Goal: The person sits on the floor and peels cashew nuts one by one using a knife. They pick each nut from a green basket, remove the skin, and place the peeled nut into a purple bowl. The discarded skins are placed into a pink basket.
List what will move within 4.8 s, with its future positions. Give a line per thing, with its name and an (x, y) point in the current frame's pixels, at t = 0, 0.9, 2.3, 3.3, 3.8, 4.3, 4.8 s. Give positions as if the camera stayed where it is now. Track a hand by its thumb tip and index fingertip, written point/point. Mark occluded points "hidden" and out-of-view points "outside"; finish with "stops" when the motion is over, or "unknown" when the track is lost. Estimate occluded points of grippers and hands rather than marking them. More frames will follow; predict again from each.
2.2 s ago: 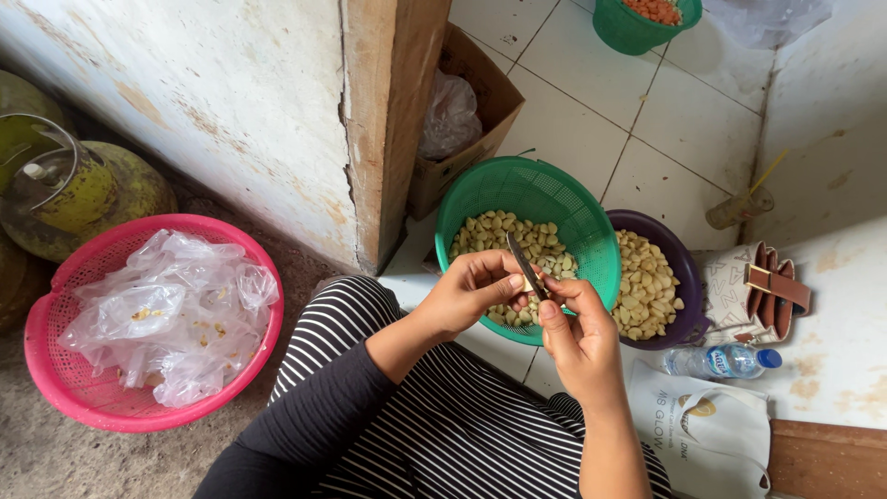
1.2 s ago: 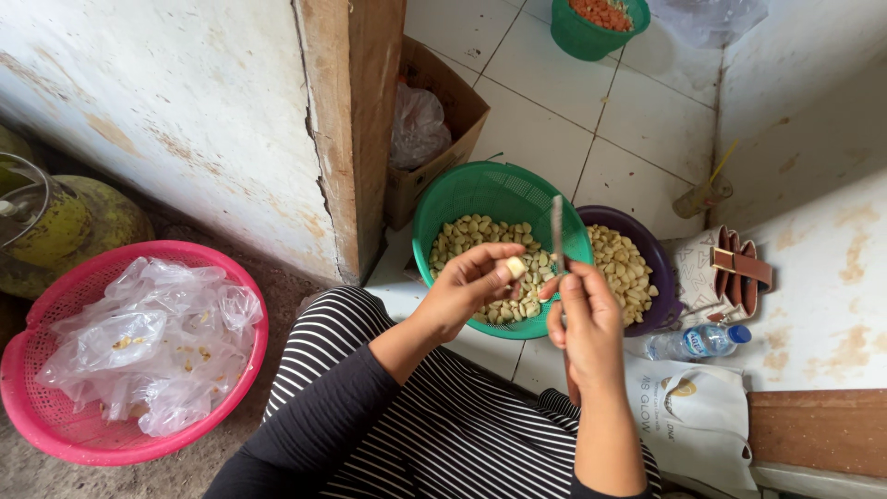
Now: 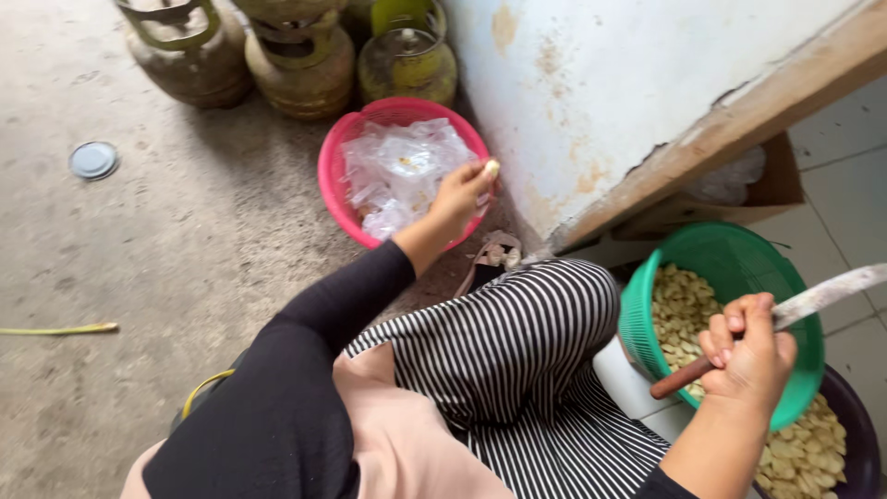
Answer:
knife with wooden handle: (776, 319) (756, 385) (818, 477) (798, 415) (797, 407) (777, 400) (787, 390)
pale cashew nut: (491, 168) (735, 347) hidden hidden hidden hidden hidden
left hand: (492, 166)/(498, 158) (734, 346)/(733, 334) (632, 306)/(639, 307) (777, 366)/(782, 369) (770, 367)/(782, 366) stops
right hand: (770, 292)/(747, 313) (751, 361)/(729, 374) (793, 451)/(795, 457) (769, 406)/(771, 406) (810, 422)/(794, 396) (775, 406)/(791, 385) (783, 398)/(804, 382)

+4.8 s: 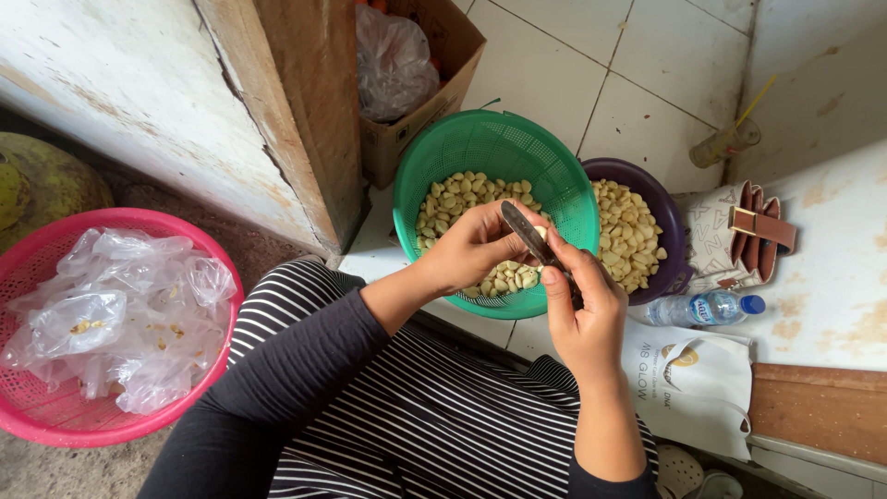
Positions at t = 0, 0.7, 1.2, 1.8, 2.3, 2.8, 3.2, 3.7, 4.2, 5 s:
knife with wooden handle: (546, 255) (544, 245) (561, 264) (569, 261) (554, 255) (547, 251) (546, 245) (561, 251) (466, 263) (156, 263)
pale cashew nut: (541, 233) (534, 243) (540, 247) (541, 235) (543, 228) (543, 223) (544, 220) (541, 218) (372, 208) (52, 328)
left hand: (528, 239)/(543, 227) (532, 238)/(541, 235) (529, 248)/(547, 239) (533, 248)/(545, 222) (531, 238)/(544, 212) (531, 238)/(544, 211) (530, 234)/(543, 211) (523, 220)/(544, 205) (351, 209)/(371, 196) (27, 343)/(44, 321)
right hand: (547, 266)/(553, 236) (548, 257)/(548, 251) (571, 261)/(560, 265) (577, 256)/(564, 246) (561, 261)/(554, 238) (547, 263)/(551, 232) (546, 257)/(551, 229) (569, 245)/(555, 225) (477, 241)/(453, 227) (134, 302)/(162, 289)

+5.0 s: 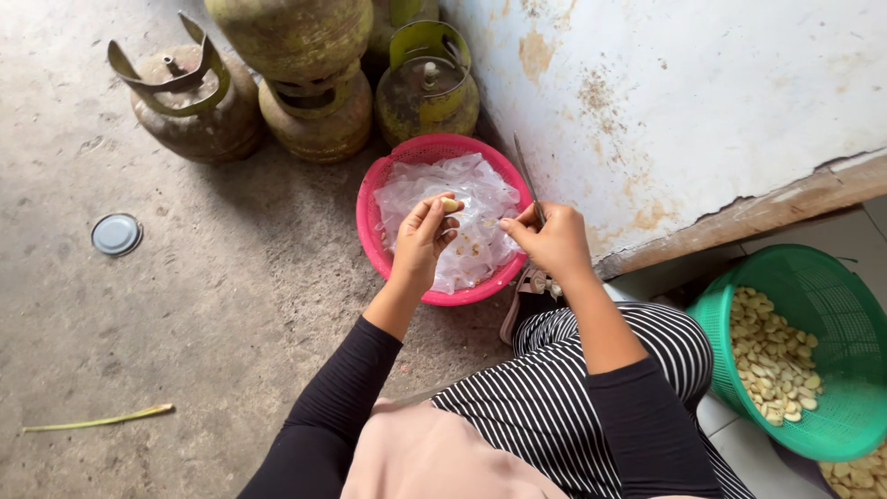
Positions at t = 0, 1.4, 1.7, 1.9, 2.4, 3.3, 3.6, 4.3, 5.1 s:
knife with wooden handle: (536, 211) outside outside outside (767, 401) (806, 420) (886, 439) outside outside
pale cashew nut: (450, 204) outside hidden hidden hidden hidden hidden hidden hidden
pale cashew nut: hidden hidden hidden hidden hidden hidden (850, 403) (875, 426) (856, 436)
left hand: (436, 203)/(448, 196) (830, 360)/(804, 364) (849, 345)/(816, 362) (857, 344)/(838, 350) (835, 321)/(832, 314) (842, 338)/(835, 333) (834, 416)/(823, 401) (837, 408)/(840, 410) (859, 434)/(861, 435)
right hand: (505, 224)/(520, 228) outside outside (854, 454)/(865, 463) (756, 399)/(763, 386) (777, 417)/(783, 410) (848, 414)/(847, 405) (874, 438)/(872, 429) outside

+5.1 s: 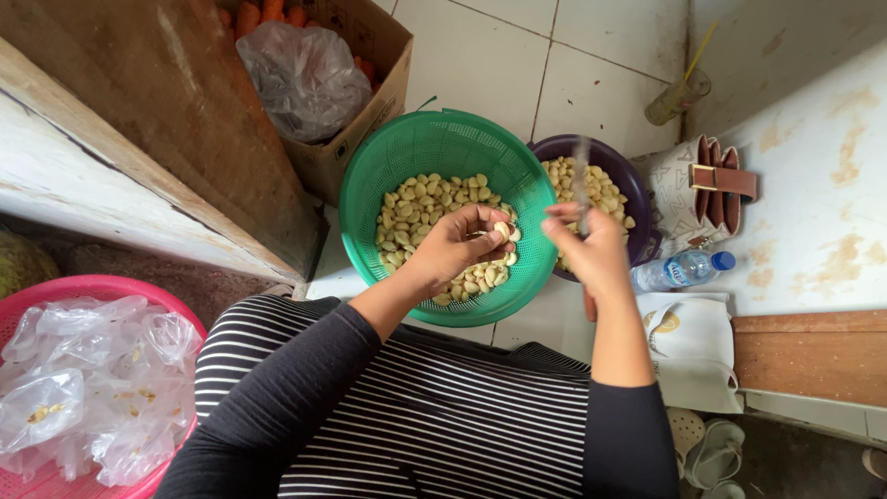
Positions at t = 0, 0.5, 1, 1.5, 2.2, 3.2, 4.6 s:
knife with wooden handle: (583, 225) (553, 237) (562, 227) (514, 234) (507, 230) (515, 242) (503, 245)
left hand: (499, 230)/(507, 223) (504, 239)/(508, 226) (502, 235)/(504, 222) (494, 225)/(490, 214) (488, 222)/(482, 216) (490, 229)/(497, 207) (483, 227)/(492, 229)
right hand: (549, 226)/(551, 212) (519, 238)/(522, 236) (538, 217)/(539, 224) (515, 241)/(507, 217) (506, 240)/(506, 208) (519, 246)/(513, 225) (502, 258)/(503, 227)

